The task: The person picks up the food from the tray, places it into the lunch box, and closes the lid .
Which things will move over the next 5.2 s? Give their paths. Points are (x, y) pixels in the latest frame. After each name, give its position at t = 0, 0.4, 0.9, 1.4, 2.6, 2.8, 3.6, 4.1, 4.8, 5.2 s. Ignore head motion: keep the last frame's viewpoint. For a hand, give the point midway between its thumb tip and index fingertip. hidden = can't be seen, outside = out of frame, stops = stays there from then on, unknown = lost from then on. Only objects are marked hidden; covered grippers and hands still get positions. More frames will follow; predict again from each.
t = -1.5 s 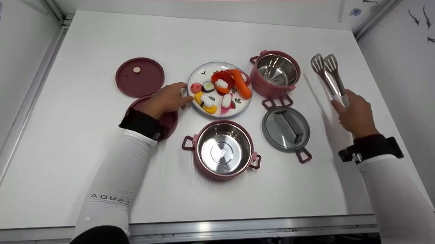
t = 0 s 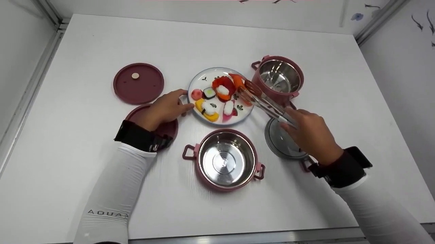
metal tongs: (266, 104) (287, 95) (301, 89) (297, 86) (261, 91) (260, 91) (295, 78) (299, 85) (287, 84) (257, 98)
orange toy carrot: (241, 88) (257, 68) (277, 71) (275, 86) stops
red-topped nigiri sushi toy: (243, 84) (243, 84) (243, 84) (243, 84) (243, 84) (240, 83) (270, 60) (277, 74) (273, 78) (270, 80)
right hand: (284, 119) (302, 112) (314, 106) (312, 104) (278, 107) (277, 108) (312, 98) (315, 105) (303, 102) (274, 113)

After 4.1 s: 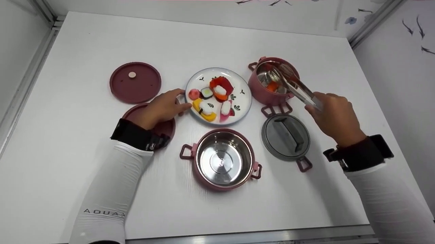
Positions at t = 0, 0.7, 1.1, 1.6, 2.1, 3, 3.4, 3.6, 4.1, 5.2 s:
metal tongs: (296, 86) (284, 85) (254, 98) (250, 97) (253, 98) (272, 92) (311, 82) (310, 83) (302, 82) (242, 102)
red-topped nigiri sushi toy: (274, 75) (270, 78) stops
dark red toy meat slice: (226, 83) (226, 83) (226, 83) (226, 83) (228, 82) (243, 78) (278, 72) stops
right hand: (310, 106) (299, 102) (271, 113) (267, 113) (269, 112) (288, 107) (323, 101) (323, 102) (316, 101) (262, 116)

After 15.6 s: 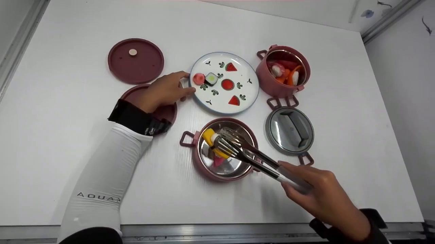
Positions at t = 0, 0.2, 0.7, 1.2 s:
metal tongs: (257, 160) (259, 160) (263, 139) (248, 99)
yellow egg nigiri toy: (215, 142) (217, 143) (207, 154) (207, 154)
right hand: (283, 174) (284, 175) (287, 158) (270, 114)

